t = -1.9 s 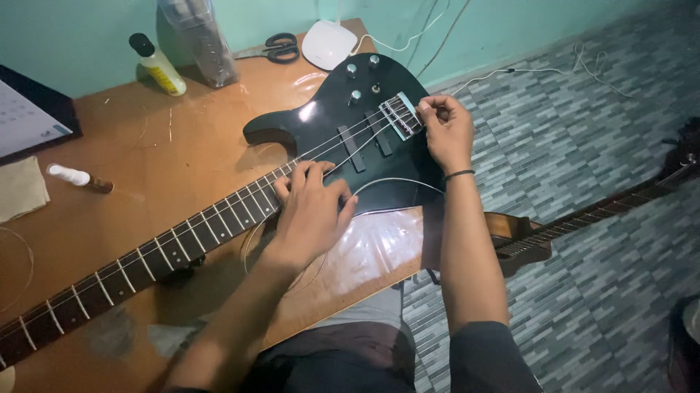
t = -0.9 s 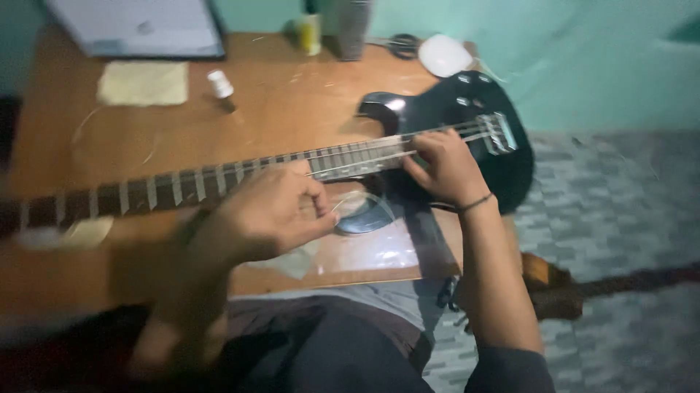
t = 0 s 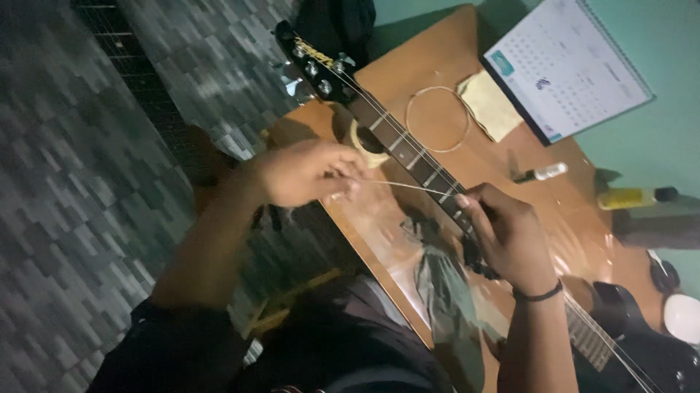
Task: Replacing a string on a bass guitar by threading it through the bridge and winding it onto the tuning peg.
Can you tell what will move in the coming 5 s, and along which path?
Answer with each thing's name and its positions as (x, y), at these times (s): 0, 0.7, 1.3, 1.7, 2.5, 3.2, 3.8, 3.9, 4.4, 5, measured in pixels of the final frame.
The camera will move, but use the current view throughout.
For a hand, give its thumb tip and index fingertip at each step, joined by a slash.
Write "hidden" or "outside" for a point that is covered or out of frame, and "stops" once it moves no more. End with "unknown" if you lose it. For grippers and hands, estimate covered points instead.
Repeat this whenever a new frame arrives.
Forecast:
long metal bass string: (421, 188) (333, 86) (327, 63) (328, 66) (326, 68) (319, 61) (316, 65) (313, 65) (312, 66) (320, 69)
left hand: (356, 182)/(362, 179) (334, 100)/(321, 66) (324, 71)/(322, 54) (334, 81)/(317, 55) (304, 84)/(314, 65) (316, 75)/(297, 65) (308, 70)/(284, 66) (306, 70)/(286, 66) (307, 70)/(285, 67) (298, 93)/(288, 78)
right hand: (466, 200)/(466, 212) (338, 82)/(336, 88) (332, 70)/(332, 73) (337, 66)/(335, 72) (334, 71)/(332, 76) (324, 62)/(328, 71) (327, 70)/(338, 67) (324, 68)/(326, 67) (328, 70)/(326, 69) (331, 68)/(323, 66)

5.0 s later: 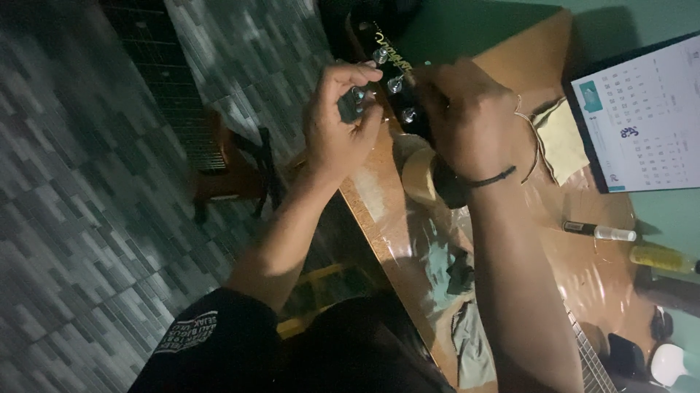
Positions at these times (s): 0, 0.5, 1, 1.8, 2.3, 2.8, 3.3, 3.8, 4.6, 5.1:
left hand: (370, 97)/(368, 81) (370, 98)/(369, 78) (379, 95)/(373, 77) (377, 95)/(374, 80) (391, 93)/(390, 74) (387, 92)/(387, 76) (386, 93)/(389, 77) (386, 95)/(388, 78) (380, 100)/(385, 85) (379, 101)/(385, 82)
right hand: (423, 79)/(412, 72) (417, 74)/(419, 76) (416, 83)/(409, 78) (417, 80)/(410, 76) (414, 85)/(408, 76) (423, 90)/(402, 87) (416, 89)/(397, 78) (415, 85)/(405, 80) (424, 116)/(408, 85) (441, 127)/(416, 93)

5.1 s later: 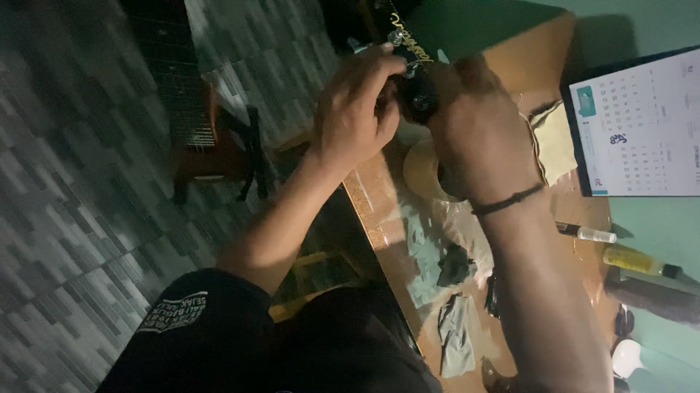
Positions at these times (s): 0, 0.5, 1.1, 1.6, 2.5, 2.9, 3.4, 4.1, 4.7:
long metal bass string: (420, 68) (418, 65) (427, 74) (546, 276) (597, 364) (500, 216) (499, 220) (498, 212) outside
left hand: (392, 86)/(401, 66) (395, 85)/(401, 67) (363, 91)/(380, 65) (371, 90)/(381, 79) (380, 95)/(378, 73) (366, 107)/(367, 66) (363, 108)/(371, 69) (362, 96)/(369, 64) (366, 98)/(373, 69)
right hand: (451, 118)/(429, 82) (438, 114)/(423, 67) (404, 111)/(428, 70) (404, 117)/(439, 70) (397, 127)/(447, 61) (406, 145)/(441, 65) (412, 153)/(440, 60) (420, 133)/(441, 57) (419, 129)/(442, 62)

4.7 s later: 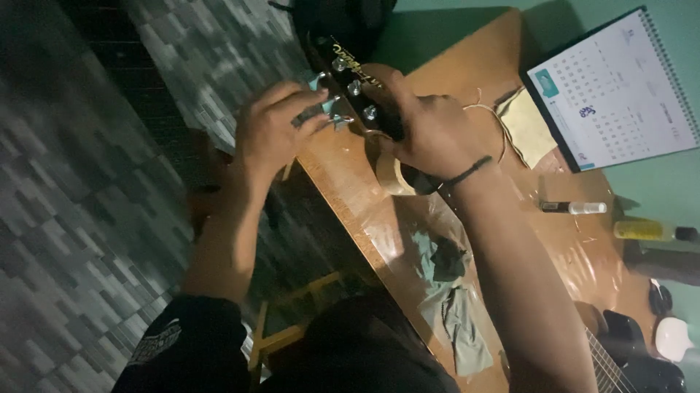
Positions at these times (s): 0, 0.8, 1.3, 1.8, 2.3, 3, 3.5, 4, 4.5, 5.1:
long metal bass string: (596, 358) (596, 354) (466, 200) (543, 280) (524, 258) (525, 267) (523, 256) (522, 258) (538, 270) (552, 295)
chrome tuning peg: (329, 106) (328, 106) (328, 100) (332, 99) (330, 101) (330, 102) (333, 103) (339, 103) (335, 108) (349, 126)
left hand: (326, 119)/(324, 94) (323, 96)/(327, 127) (328, 99)/(316, 113) (336, 103)/(328, 98) (332, 111)/(322, 100) (321, 92)/(321, 123) (332, 110)/(329, 99) (335, 106)/(317, 102) (322, 104)/(318, 124) (324, 124)/(333, 98)
right hand: (376, 136)/(377, 77) (379, 137)/(370, 68) (404, 144)/(445, 47) (421, 142)/(436, 73) (421, 137)/(408, 92) (443, 125)/(454, 90) (466, 143)/(486, 129) (417, 171)/(418, 141) (418, 163)/(424, 141) (432, 174)/(439, 151)

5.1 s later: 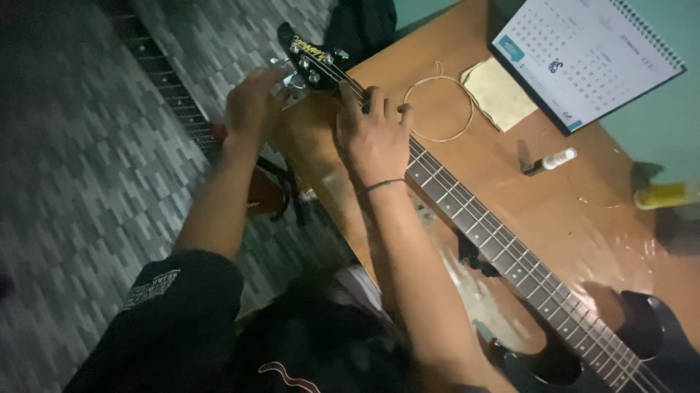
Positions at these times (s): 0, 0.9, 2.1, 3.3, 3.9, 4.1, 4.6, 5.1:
long metal bass string: (470, 216) (474, 222) (477, 228) (494, 233) stops
coiled metal bass string: (439, 108) (439, 108) (439, 108) (440, 111) (452, 109) (477, 80) (489, 260) (486, 303)
chrome tuning peg: (288, 81) (291, 82) (304, 80) (304, 80) (304, 80) (304, 80) (304, 80) hidden
left hand: (283, 90)/(288, 69) (275, 102)/(273, 82) (272, 66)/(274, 64) (447, 126)/(444, 130) (484, 103)/(460, 103) (518, 46)/(499, 55) (477, 209)/(477, 228) (535, 287)/(533, 289)
right hand: (347, 108)/(345, 85) (353, 107)/(353, 91) (342, 115)/(349, 98) (411, 292)/(415, 305) (411, 295)/(414, 306) (412, 303)/(413, 305) (531, 341)/(518, 325) (543, 343)/(544, 329)

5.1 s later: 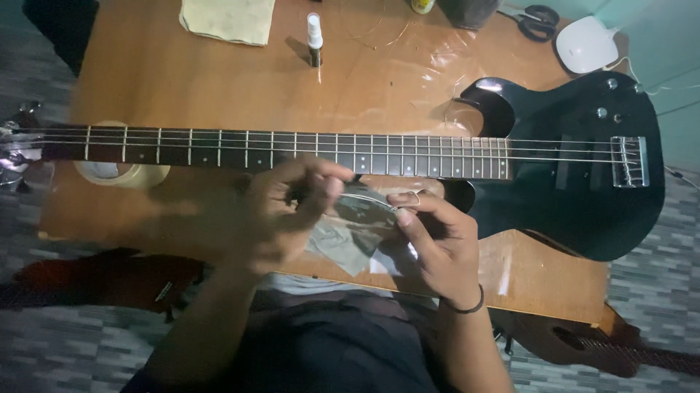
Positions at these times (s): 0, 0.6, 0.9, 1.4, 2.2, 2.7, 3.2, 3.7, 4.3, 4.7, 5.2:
coiled metal bass string: (359, 213) (366, 220) (390, 225) (393, 227) (382, 221) (399, 240) (390, 227) (387, 222) (388, 213) (399, 229) (393, 207)
left hand: (337, 186)/(350, 184) (355, 188)/(356, 199) (386, 211)/(384, 227) (404, 221)/(405, 208) (377, 206)/(370, 202) (395, 219)/(352, 232) (400, 225)/(347, 231) (377, 186)/(330, 213) (355, 175)/(344, 188) (398, 244)/(359, 231) (389, 217)/(391, 189)
right hand: (403, 213)/(397, 201) (401, 236)/(396, 238) (399, 212)/(412, 219) (395, 217)/(430, 198) (403, 226)/(393, 217) (461, 213)/(449, 212) (399, 227)/(413, 223) (434, 216)/(425, 200) (466, 221)/(447, 243) (445, 200)/(473, 228) (437, 214)/(433, 203)

